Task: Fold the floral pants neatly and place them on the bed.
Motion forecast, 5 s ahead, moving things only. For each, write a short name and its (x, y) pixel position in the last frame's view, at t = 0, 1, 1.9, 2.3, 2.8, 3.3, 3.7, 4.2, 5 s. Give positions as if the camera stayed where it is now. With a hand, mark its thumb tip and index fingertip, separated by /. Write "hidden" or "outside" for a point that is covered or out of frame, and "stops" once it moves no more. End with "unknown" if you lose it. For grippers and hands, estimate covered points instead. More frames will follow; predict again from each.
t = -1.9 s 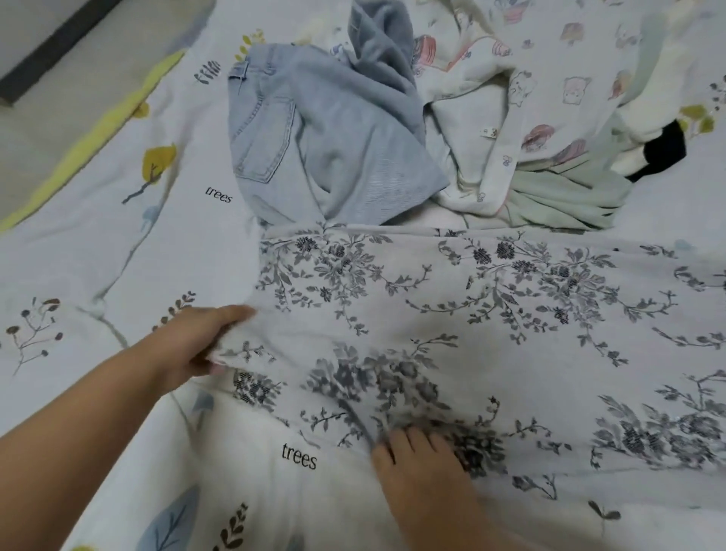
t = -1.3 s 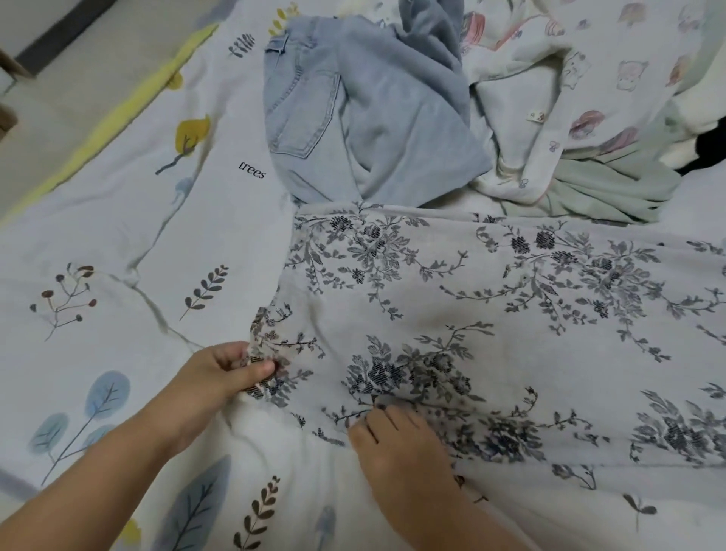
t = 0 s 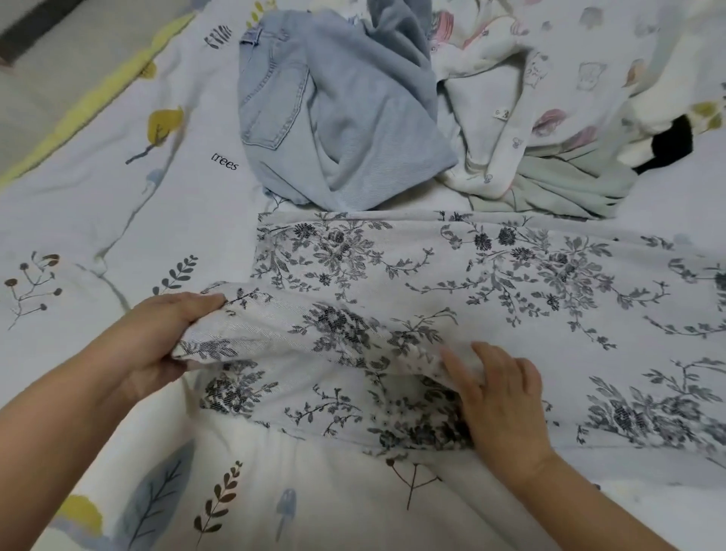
gray floral pants: (516, 324) (531, 335) (518, 350) (500, 333) (508, 318) (514, 324) (518, 322) (605, 314) (556, 335)
left hand: (227, 300)/(235, 307) (249, 288)/(242, 287) (277, 232)/(255, 243) (256, 216)/(231, 219) (242, 312)/(212, 314) (210, 327)/(191, 334) (228, 329)/(228, 317) (584, 367)/(596, 346) (481, 317)/(481, 285)
right hand: (480, 410)/(452, 346) (470, 434)/(472, 432) (452, 233)/(465, 220) (441, 196)/(450, 179) (454, 397)/(471, 361) (445, 426)/(445, 428) (415, 382)/(431, 350) (551, 287)/(500, 289) (650, 302)/(657, 312)

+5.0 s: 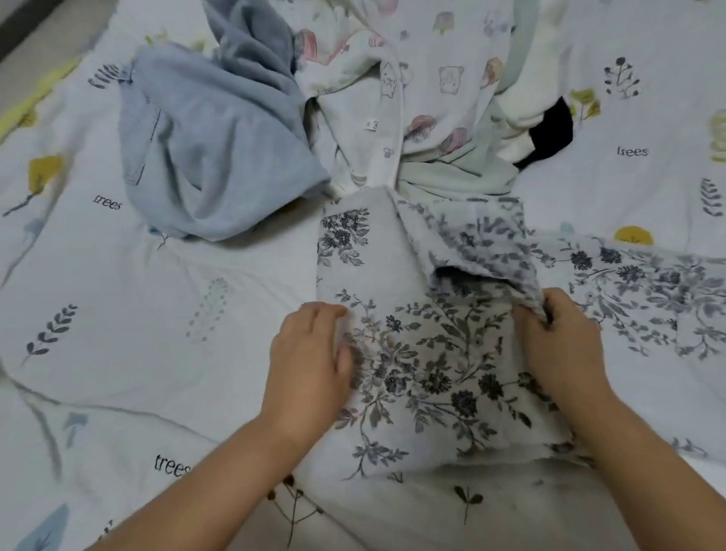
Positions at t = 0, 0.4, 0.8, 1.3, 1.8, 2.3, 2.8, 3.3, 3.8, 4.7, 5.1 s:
gray floral pants: (476, 335) (476, 335) (482, 337) (507, 327) (507, 327) (491, 334) (515, 336) (476, 334) (463, 342) stops
left hand: (342, 338)/(343, 304) (376, 371)/(332, 320) (385, 389)/(353, 330) (422, 400)/(396, 337) (502, 405)/(486, 347) (571, 407)/(546, 347) (556, 397)/(543, 354) (376, 251)/(450, 295) (374, 331)/(367, 305) (437, 315)/(420, 263) (413, 307)/(395, 258)
right hand: (516, 301)/(521, 311) (478, 270)/(504, 257) (497, 310)/(519, 290) (472, 354)/(496, 299) (575, 378)/(581, 350) outside outside (477, 418)/(466, 391) (496, 394)/(496, 377) (518, 295)/(551, 245) (518, 297)/(548, 248)

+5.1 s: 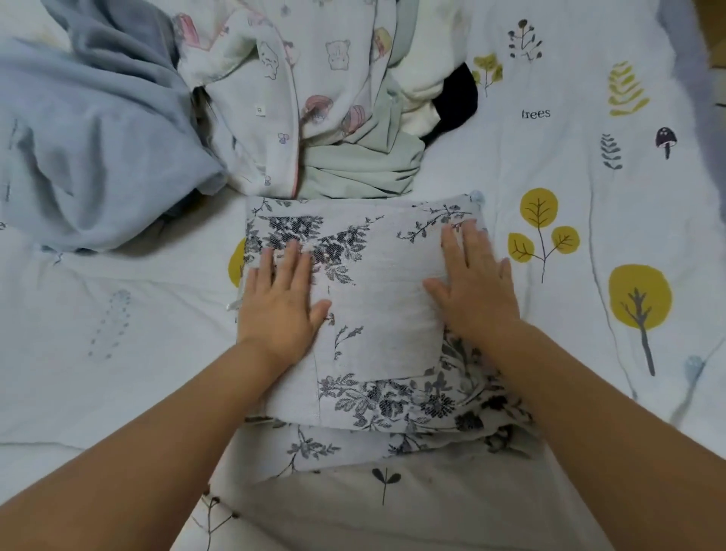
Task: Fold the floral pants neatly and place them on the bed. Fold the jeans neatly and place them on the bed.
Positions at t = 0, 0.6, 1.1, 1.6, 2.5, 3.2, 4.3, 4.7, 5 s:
gray floral pants: (380, 324) (371, 330) (305, 358) (73, 383) outside outside outside stops
light blue jeans: (102, 136) (102, 136) (102, 136) (102, 136) (102, 136) (102, 136) (102, 136) (102, 136) (122, 136)
left hand: (325, 295)/(302, 247) (282, 326)/(250, 328) (182, 361)/(136, 373) outside outside outside outside outside outside
right hand: (427, 272)/(450, 219) (444, 319)/(471, 271) (391, 335)/(410, 257) (77, 351)/(98, 258) outside outside outside outside outside

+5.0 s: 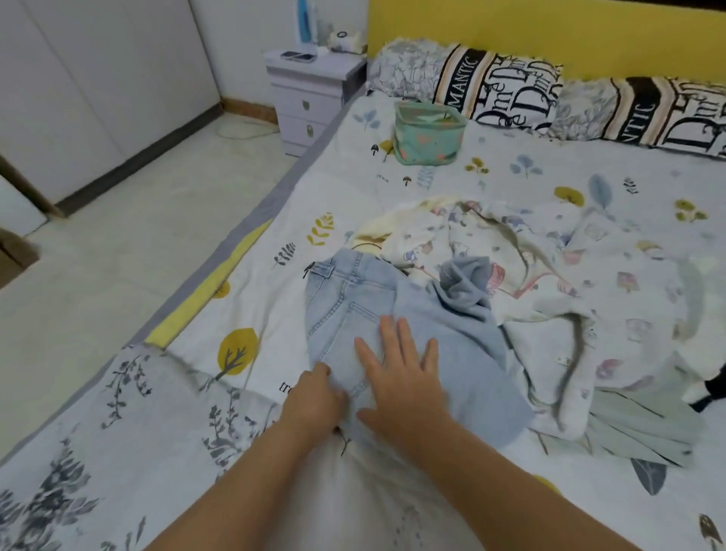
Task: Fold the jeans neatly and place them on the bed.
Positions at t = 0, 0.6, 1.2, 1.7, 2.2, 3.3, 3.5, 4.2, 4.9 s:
light blue jeans: (420, 341) (414, 331) (464, 321) hidden hidden hidden hidden hidden hidden
left hand: (341, 385)/(328, 371) (297, 362)/(292, 340) (303, 151)/(306, 152) unknown
right hand: (352, 402)/(358, 331) (385, 326)/(376, 325) (690, 154)/(715, 170) unknown

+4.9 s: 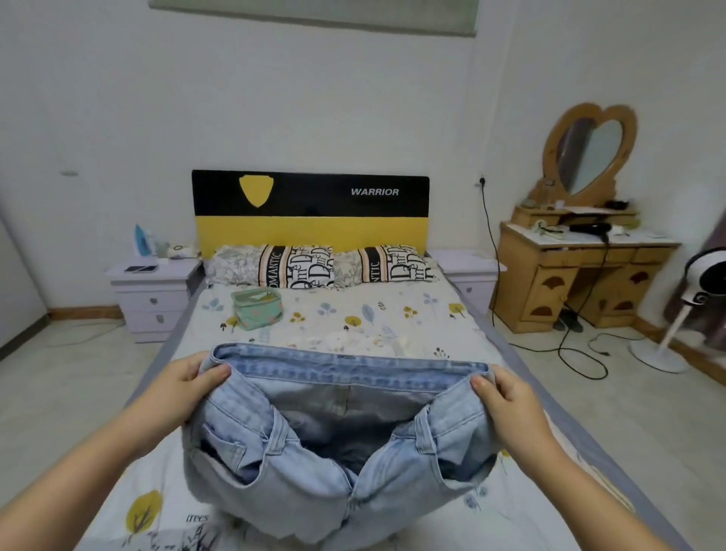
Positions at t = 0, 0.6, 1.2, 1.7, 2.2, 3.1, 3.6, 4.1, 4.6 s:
light blue jeans: (343, 460) (396, 420) (447, 476) (488, 544) outside outside outside outside outside
left hand: (227, 365)/(230, 378) (321, 178)/(349, 200) (443, 279)/(455, 290) (473, 372)/(475, 376) (491, 428)/(491, 413) (520, 468)/(508, 450) (524, 437)/(531, 433) (524, 445)/(519, 435) (468, 429)/(464, 437)
right hand: (472, 376)/(486, 400) outside outside (637, 403)/(649, 433) (600, 465)/(611, 466) (561, 479)/(568, 478) (574, 464)/(585, 463) (555, 441)/(557, 443) (528, 451)/(532, 449)

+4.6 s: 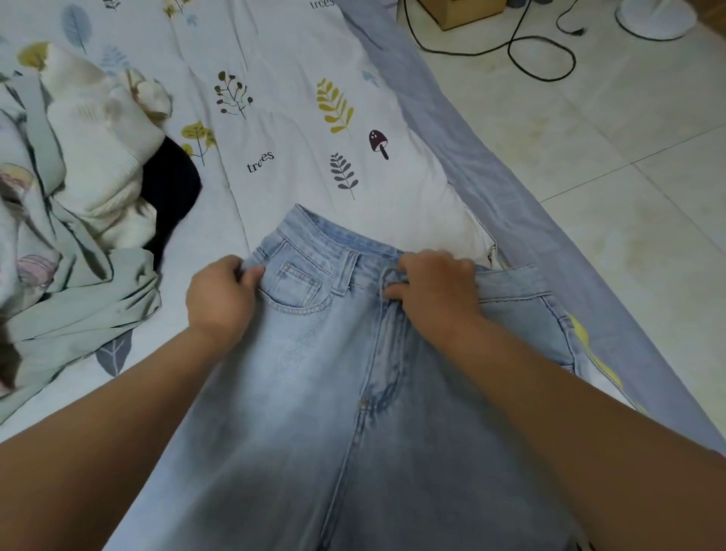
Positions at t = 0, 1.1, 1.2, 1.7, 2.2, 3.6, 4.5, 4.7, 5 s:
light blue jeans: (369, 409) (372, 391) (372, 391) (372, 391) (162, 543) (44, 539) outside outside outside
left hand: (253, 261)/(243, 283) (300, 330)/(288, 281) (297, 326)/(287, 284) (98, 468)/(117, 461) outside outside outside outside outside
right hand: (383, 276)/(395, 267) (369, 296)/(380, 248) (369, 295)/(382, 251) (197, 440)/(191, 432) outside outside outside outside outside

